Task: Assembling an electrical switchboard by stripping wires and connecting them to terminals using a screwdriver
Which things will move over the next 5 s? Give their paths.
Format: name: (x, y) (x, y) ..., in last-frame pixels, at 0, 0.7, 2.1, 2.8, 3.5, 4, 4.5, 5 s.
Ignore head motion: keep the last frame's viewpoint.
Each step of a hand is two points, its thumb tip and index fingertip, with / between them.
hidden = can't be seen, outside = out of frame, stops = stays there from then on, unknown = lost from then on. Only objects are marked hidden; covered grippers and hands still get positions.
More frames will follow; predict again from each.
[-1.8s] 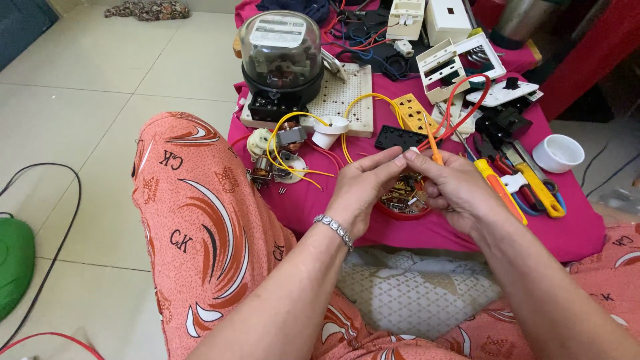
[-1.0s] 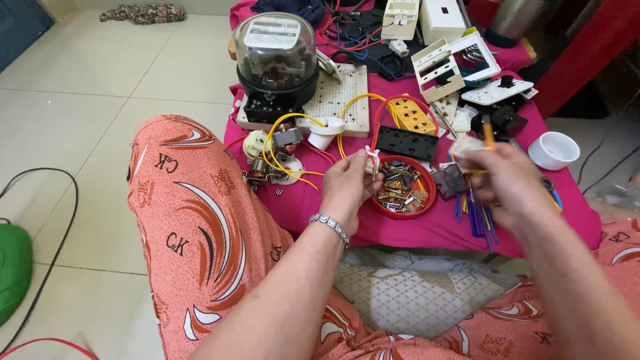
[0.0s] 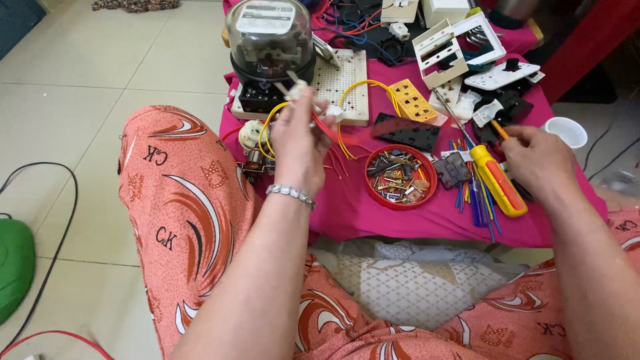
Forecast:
small orange tester screwdriver: (502, 133) (495, 133) (449, 155) (387, 171) (388, 178) (400, 176) (396, 171) hidden
white plug casing half: (299, 93) (356, 136) (366, 147) (370, 150) (372, 167) (375, 161) (377, 155) (370, 163)
red twin wire: (345, 143) (415, 194) (404, 195) (386, 193) (388, 191) (391, 195) (387, 189) (385, 186)
brass plug pin: (293, 77) (361, 120) (364, 131) (367, 132) (366, 143) (368, 140) (370, 136) (363, 142)
brass plug pin: (281, 88) (348, 121) (351, 136) (351, 136) (351, 146) (353, 142) (358, 141) hidden
left hand: (306, 92)/(312, 94) (361, 140)/(353, 125) (371, 142)/(374, 137) (372, 142)/(374, 138) (366, 150)/(372, 157) (369, 149)/(374, 149) (373, 145)/(377, 145) (365, 148)/(372, 152)
right hand: (511, 145)/(508, 136) (478, 158)/(493, 149) (423, 156)/(412, 145) (399, 185)/(376, 159) (394, 190)/(379, 165) (402, 190)/(390, 162) (399, 184)/(389, 162) (391, 181)/(373, 160)

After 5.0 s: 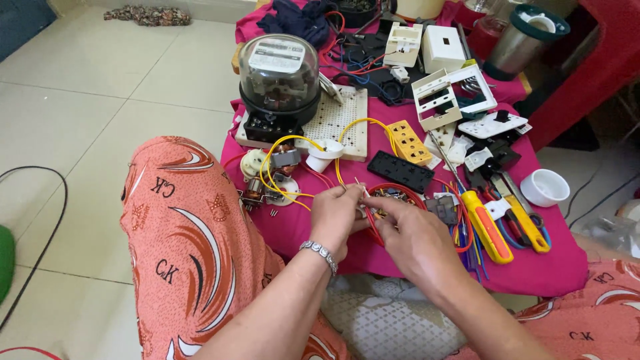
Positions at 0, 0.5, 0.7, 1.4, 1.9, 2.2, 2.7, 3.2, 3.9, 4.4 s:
small orange tester screwdriver: hidden hidden hidden hidden hidden hidden (422, 221) (491, 167) (483, 193) (483, 193)
white plug casing half: (363, 204) (361, 202) (365, 200) (359, 200) (352, 202) (354, 200) (363, 202) (361, 195) (384, 198) (477, 174)
red twin wire: (376, 228) (372, 220) (374, 223) (372, 229) (392, 243) (382, 244) (392, 246) (412, 243) (397, 250) (427, 248)
brass plug pin: (357, 183) (358, 181) (358, 181) hidden hidden hidden (355, 176) (344, 175) hidden hidden
brass plug pin: hidden hidden hidden hidden (329, 187) (334, 186) (343, 184) (332, 182) (338, 192) hidden
left hand: (359, 189)/(365, 193) (357, 190)/(361, 197) (360, 185)/(368, 194) (350, 182)/(355, 186) (346, 185)/(351, 181) (346, 182)/(352, 176) (366, 183)/(366, 173) (354, 180)/(355, 170) (381, 188)/(375, 185) (372, 196)/(364, 190)
right hand: (382, 228)/(366, 204) (380, 225)/(370, 202) (381, 224)/(369, 200) (379, 222)/(367, 200) (429, 227)/(421, 204) (407, 234)/(395, 214) (416, 237)/(413, 226) (487, 178)/(491, 165) (390, 216)/(395, 203) (474, 185)/(488, 171)

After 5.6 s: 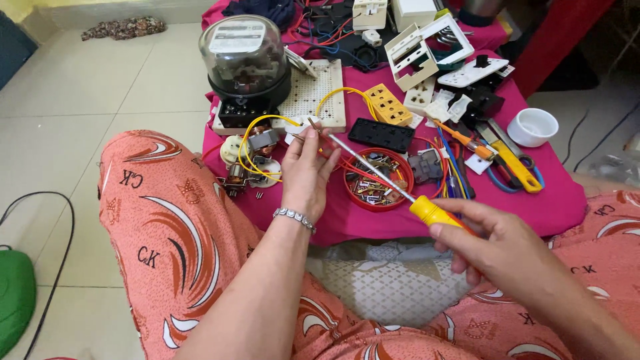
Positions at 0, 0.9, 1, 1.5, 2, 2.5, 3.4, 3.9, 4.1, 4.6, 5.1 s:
large yellow and red screwdriver: (424, 208) (424, 216) (425, 217) (426, 218) (423, 223) (425, 227) (442, 231) (467, 228) (473, 230) (453, 230) (472, 222)
red twin wire: (395, 186) (403, 192) (404, 192) (405, 192) (407, 193) (409, 196) (402, 198) (407, 201) stops
brass plug pin: (313, 124) (321, 127) (321, 127) (323, 128) (325, 126) (333, 126) (343, 133) (358, 140) (362, 148) (365, 141) (368, 144)
brass plug pin: (298, 136) (306, 134) (306, 134) (307, 134) (309, 131) (315, 129) (321, 139) (332, 145) (335, 151) stops
left hand: (311, 132)/(316, 125) (320, 133)/(328, 128) (320, 133)/(328, 128) (320, 132)/(328, 129) (322, 131)/(332, 126) (328, 129)/(336, 126) (342, 140)/(350, 143) (353, 152)/(360, 154) (358, 159)/(361, 165) (360, 152)/(365, 154) (363, 155)/(368, 158)
right hand: (439, 231)/(430, 209) (436, 232)/(424, 216) (436, 231)/(423, 219) (438, 233)/(422, 222) (447, 225)/(431, 264) (455, 230)/(421, 241) (449, 222)/(438, 250) (449, 241)/(458, 225) (457, 240)/(452, 218) (447, 222)/(439, 241) (453, 223)/(457, 233)

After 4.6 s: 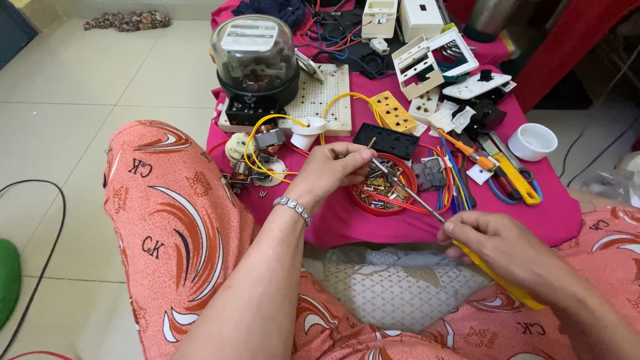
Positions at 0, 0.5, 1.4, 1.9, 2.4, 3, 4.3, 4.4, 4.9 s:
large yellow and red screwdriver: (456, 236) (476, 229) (460, 238) (464, 248) (463, 250) (468, 240) (472, 240) (472, 240) (475, 250)
brass plug pin: (372, 144) (375, 148) (376, 150) (383, 159) (384, 159) (386, 159) (390, 153) stops
brass plug pin: (334, 152) (337, 154) (338, 156) (343, 159) stops
left hand: (367, 155)/(371, 157) (370, 158)/(374, 161) (373, 161)/(375, 162) (377, 170)/(377, 170) (379, 171)/(380, 171) (380, 170)/(383, 170) (382, 166)/(388, 163) stops
right hand: (449, 228)/(440, 246) (455, 229)/(458, 239) (440, 219)/(435, 241) (440, 222)/(429, 227) (436, 228)/(427, 235) (445, 219)/(437, 229) (446, 213)/(431, 226) (444, 216)/(433, 224) (445, 211)/(428, 229)

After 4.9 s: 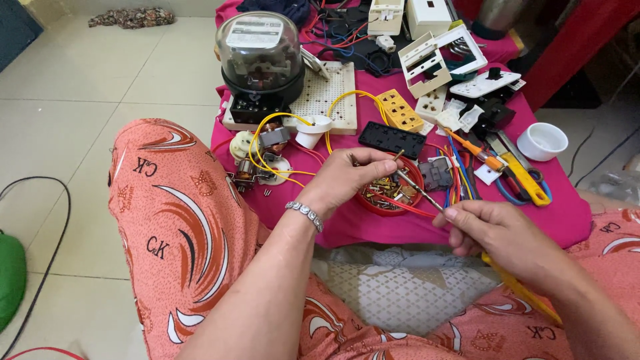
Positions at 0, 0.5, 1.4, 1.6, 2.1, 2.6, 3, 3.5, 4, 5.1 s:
red twin wire: (417, 211) (417, 212) (421, 215) (421, 214) (418, 201) (416, 200) (414, 189) (417, 200) (417, 204) (417, 206)
brass plug pin: (398, 156) (401, 157) (381, 157) hidden hidden hidden hidden hidden hidden hidden
brass plug pin: (353, 159) (356, 161) (342, 157) (342, 156) (340, 124) (337, 124) (338, 126) (376, 132) (388, 145) (394, 152)
left hand: (391, 168)/(396, 165) (394, 169)/(397, 169) (376, 167)/(374, 169) (374, 170)/(372, 156) (353, 132)/(350, 123) (343, 134)/(341, 130) (332, 131)/(334, 127) (376, 147)/(379, 139) (384, 159)/(387, 157) (386, 161)/(390, 162)
right hand: (453, 212)/(436, 231) (448, 217)/(439, 224) (463, 218)/(454, 218) (460, 220)/(452, 216) (457, 230)/(452, 227) (459, 220)/(447, 217) (450, 222)/(438, 223) (450, 222)/(437, 221) (450, 225)/(438, 225) (455, 226)/(435, 237)

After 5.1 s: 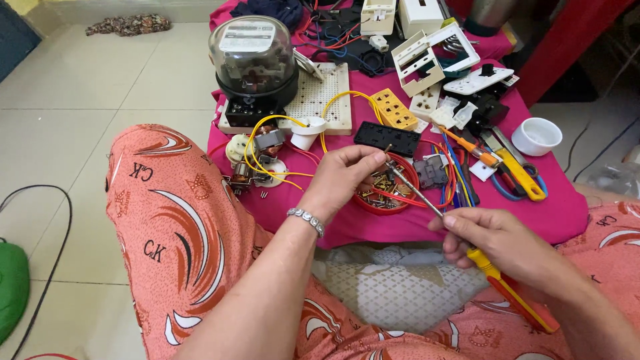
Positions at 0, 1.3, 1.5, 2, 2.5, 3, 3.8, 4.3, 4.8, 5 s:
large yellow and red screwdriver: (476, 255) (468, 269) (468, 269) (467, 275) (470, 275) (471, 277) (472, 279) (475, 263) stops
right hand: (450, 221)/(430, 232) (427, 232)/(426, 225) (437, 221)/(422, 239) (427, 223)/(418, 227) (425, 220)/(420, 224) (430, 216)/(418, 222) (423, 222)/(420, 220) (438, 206)/(424, 223) (439, 206)/(423, 223) (429, 215)/(428, 219)

